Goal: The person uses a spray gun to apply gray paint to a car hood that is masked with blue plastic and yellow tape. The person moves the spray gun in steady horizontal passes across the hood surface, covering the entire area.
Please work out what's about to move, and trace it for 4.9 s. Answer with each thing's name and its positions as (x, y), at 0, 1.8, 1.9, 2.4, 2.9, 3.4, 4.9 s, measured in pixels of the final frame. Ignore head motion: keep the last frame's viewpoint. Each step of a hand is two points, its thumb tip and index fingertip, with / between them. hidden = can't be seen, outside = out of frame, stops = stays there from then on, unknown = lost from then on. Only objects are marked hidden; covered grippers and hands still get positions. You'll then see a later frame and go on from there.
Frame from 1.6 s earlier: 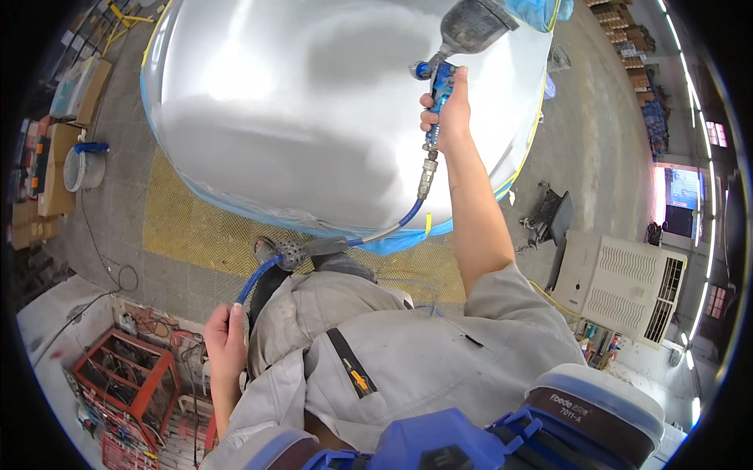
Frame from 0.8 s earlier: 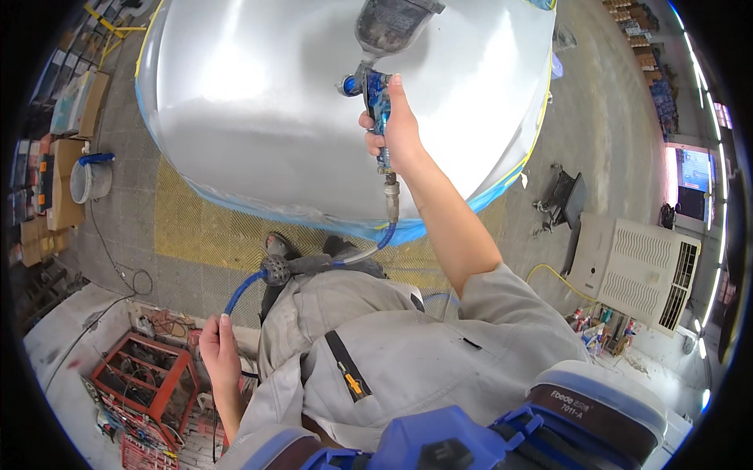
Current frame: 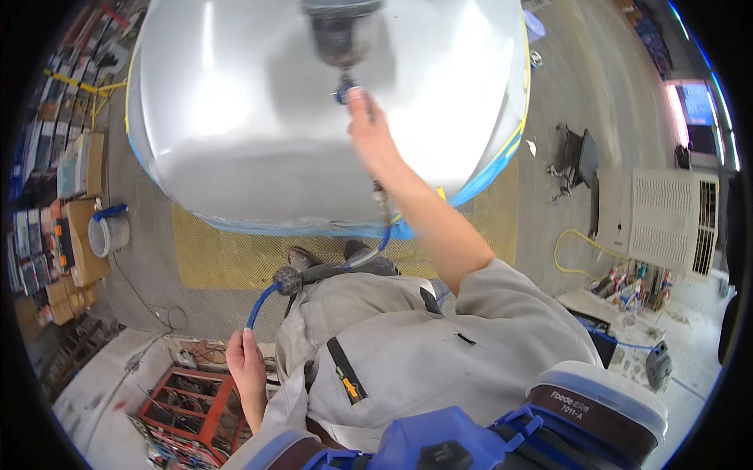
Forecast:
blue spray gun with gray cup: (346, 75) (391, 111) (390, 115) (302, 152) (334, 155) (396, 156) (394, 195)
blue air hose with filter: (286, 281) (291, 292) (286, 289) (257, 312) (263, 309) (274, 297) (319, 320)
left hand: (246, 330)/(250, 351) (253, 335)/(252, 352) (252, 336)/(252, 352) (224, 349)/(229, 365) (227, 342)/(227, 358) (234, 326)/(231, 342) (281, 350)/(281, 366)
right hand: (353, 90)/(355, 95) (410, 125)/(386, 146) (405, 126)/(387, 144) (319, 165)/(310, 188) (358, 169)/(336, 194) (408, 179)/(388, 185) (417, 212)/(394, 223)

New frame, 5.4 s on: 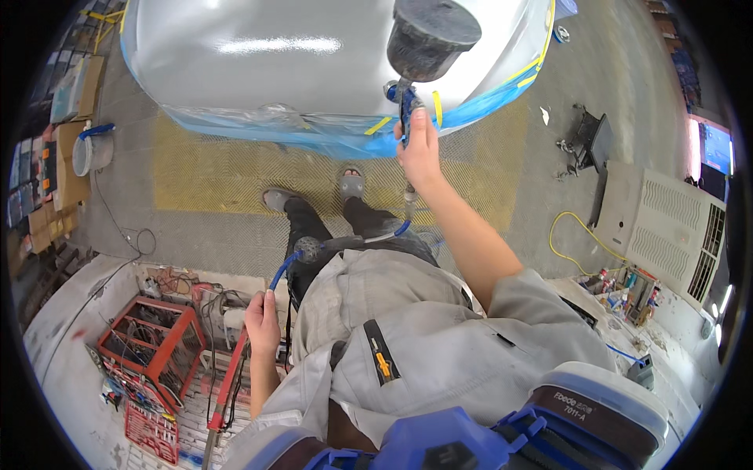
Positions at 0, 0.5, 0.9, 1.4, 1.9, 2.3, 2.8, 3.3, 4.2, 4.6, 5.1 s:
blue spray gun with gray cup: (406, 87) (420, 124) (529, 183) (577, 150) (616, 89) (590, 47) (590, 56) (603, 98) (625, 91) (598, 42) (573, 26)
blue air hose with filter: (306, 250) (314, 263) (367, 262) (409, 241) (483, 185) (485, 168) (489, 165) (479, 182) (492, 144) (510, 142) (523, 155)
left hand: (268, 292)/(269, 311) (281, 308)/(285, 326) (331, 299)/(335, 314) (389, 277)/(390, 287) (455, 222)/(457, 240) (457, 198)/(462, 218) (467, 196)/(471, 215) (465, 220)/(463, 233) (481, 175)/(476, 183) (497, 175)/(501, 193) (518, 191)/(529, 207)
right hand: (425, 107)/(401, 124) (454, 148)/(400, 156) (540, 212)/(499, 213) (591, 179)/(555, 171) (626, 109)/(601, 106) (603, 62)/(581, 63) (605, 70)/(583, 73) (615, 117)/(592, 116) (637, 109)/(615, 107) (612, 55)/(593, 60) (587, 33)/(572, 46)

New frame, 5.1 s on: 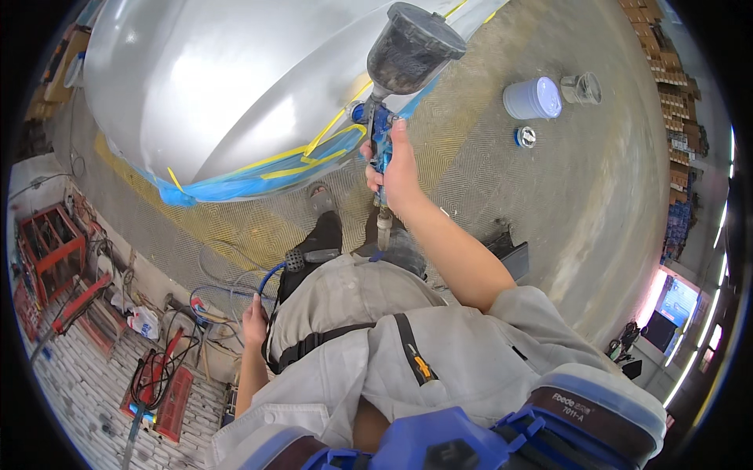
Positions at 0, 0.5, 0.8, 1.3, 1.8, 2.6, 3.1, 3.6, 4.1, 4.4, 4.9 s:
blue spray gun with gray cup: (378, 107) (412, 108) (379, 112) (429, 71) (416, 65) (475, 18) (455, 29) (485, 10) (511, 2) (474, 1) (414, 18)
blue air hose with filter: (293, 260) (296, 256) (292, 256) (305, 226) (335, 218) (404, 195) (399, 198) (406, 186) (407, 171) (394, 185) (375, 196)
left hand: (255, 293)/(262, 314) (254, 287)/(259, 308) (251, 287)/(257, 307) (260, 263)/(266, 283) (295, 263)/(303, 281) (376, 248)/(385, 267) (377, 252)/(388, 268) (382, 244)/(393, 263) (386, 230)/(395, 252) (368, 246)/(380, 265) (343, 253)/(353, 273)
right hand: (403, 120)/(368, 141) (434, 126)/(396, 142) (413, 128)/(374, 152) (455, 86)/(421, 103) (447, 71)/(420, 106) (500, 24)/(475, 47) (485, 38)/(461, 66) (508, 20)/(482, 42) (525, 11)/(497, 16) (498, 10)/(465, 23) (449, 20)/(428, 52)

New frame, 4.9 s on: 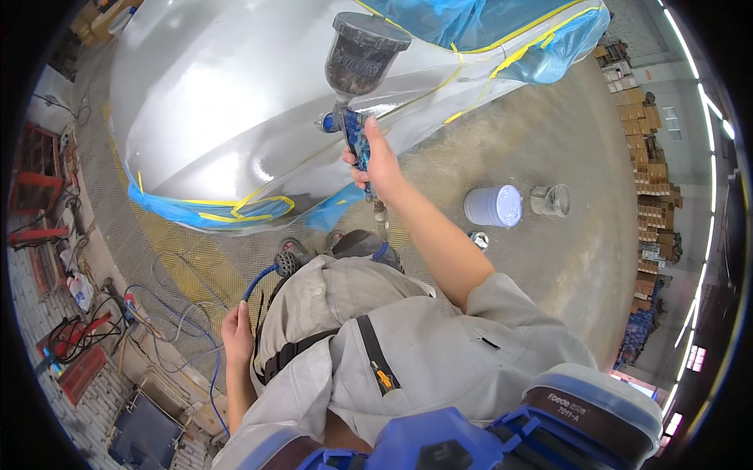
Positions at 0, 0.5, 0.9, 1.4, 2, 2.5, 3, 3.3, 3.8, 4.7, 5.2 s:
blue spray gun with gray cup: (345, 110) (424, 81) (472, 80) (469, 92) (480, 82) (424, 41) (414, 44) (442, 28) (384, 29) (419, 4) (443, 32)
blue air hose with filter: (285, 264) (315, 231) (357, 210) (375, 215) (363, 222) (344, 209) (332, 214) (343, 206) (337, 202) (366, 179) (371, 186)
left hand: (242, 303)/(247, 323) (271, 273)/(275, 296) (320, 252)/(326, 272) (342, 256)/(349, 276) (328, 267)/(334, 290) (285, 251)/(294, 275) (275, 259)/(284, 285) (290, 256)/(299, 282) (285, 256)/(297, 280) (324, 239)/(334, 260) (331, 240)/(340, 261)
right hand: (373, 117)/(351, 145) (443, 89)/(418, 111) (489, 92)/(463, 107) (488, 104)/(464, 122) (496, 92)/(468, 104) (445, 35)/(424, 61) (438, 42)/(417, 69) (454, 28)/(438, 47) (411, 21)/(392, 47) (438, 1)/(421, 22) (462, 34)/(440, 53)

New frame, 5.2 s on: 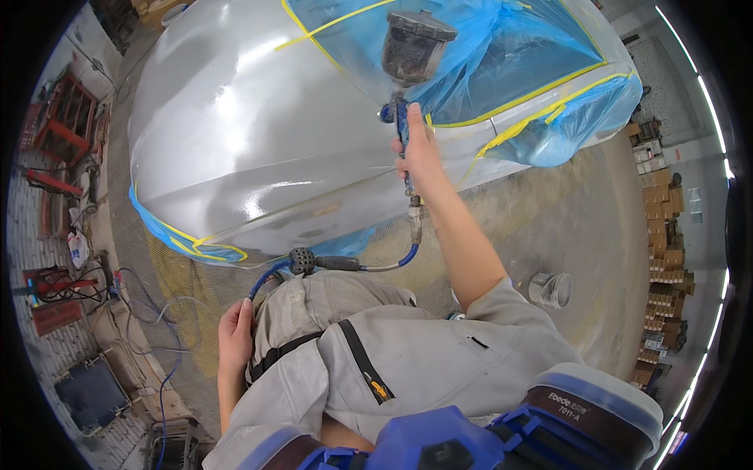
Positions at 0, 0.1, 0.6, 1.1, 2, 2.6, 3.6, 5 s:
blue spray gun with gray cup: (399, 102) (390, 110) (443, 125) (431, 141) (470, 191) (482, 236) (462, 233) (501, 143)
blue air hose with filter: (300, 261) (297, 261) (304, 269) (290, 266) (286, 263) hidden hidden (385, 288)
left hand: (247, 302)/(252, 322) (243, 301)/(249, 322) (247, 302)/(250, 324) (232, 294)/(233, 317) (229, 275)/(222, 295) (319, 254)/(305, 267) (307, 264)/(295, 275) (350, 327)/(350, 341)
right hand: (417, 105)/(397, 127) (409, 115)/(387, 137) (464, 133)/(435, 147) (442, 153)/(415, 164) (471, 211)/(440, 202) (487, 257)/(458, 245) (464, 257)/(438, 248) (520, 156)/(491, 171)

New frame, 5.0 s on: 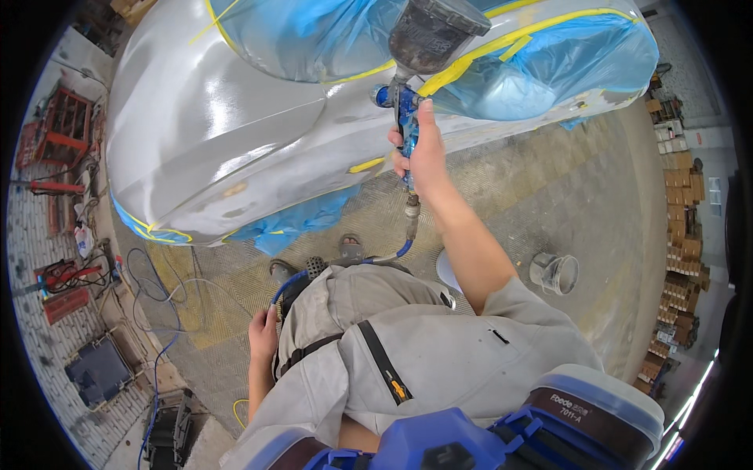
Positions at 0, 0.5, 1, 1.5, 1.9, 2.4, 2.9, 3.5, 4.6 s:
blue spray gun with gray cup: (402, 86) (460, 92) (433, 125) (479, 114) (462, 118) (429, 126) (400, 126) (432, 136) (274, 173)
blue air hose with filter: (314, 268) (321, 259) (315, 268) (311, 260) (315, 268) (308, 266) (307, 274) (307, 280) (250, 316)
left hand: (273, 308)/(275, 322) (276, 298)/(279, 313) (271, 304)/(272, 319) (269, 300)/(272, 315) (272, 304)/(273, 319) (267, 299)/(268, 314) (267, 311)/(268, 326) (269, 317)/(271, 332) (226, 350)/(234, 360)
right hand: (430, 100)/(397, 126) (485, 114)/(444, 129) (469, 147)/(415, 158) (501, 139)/(456, 143) (487, 141)/(442, 150) (450, 151)/(414, 167) (427, 144)/(391, 167) (454, 156)/(419, 170) (292, 183)/(283, 198)

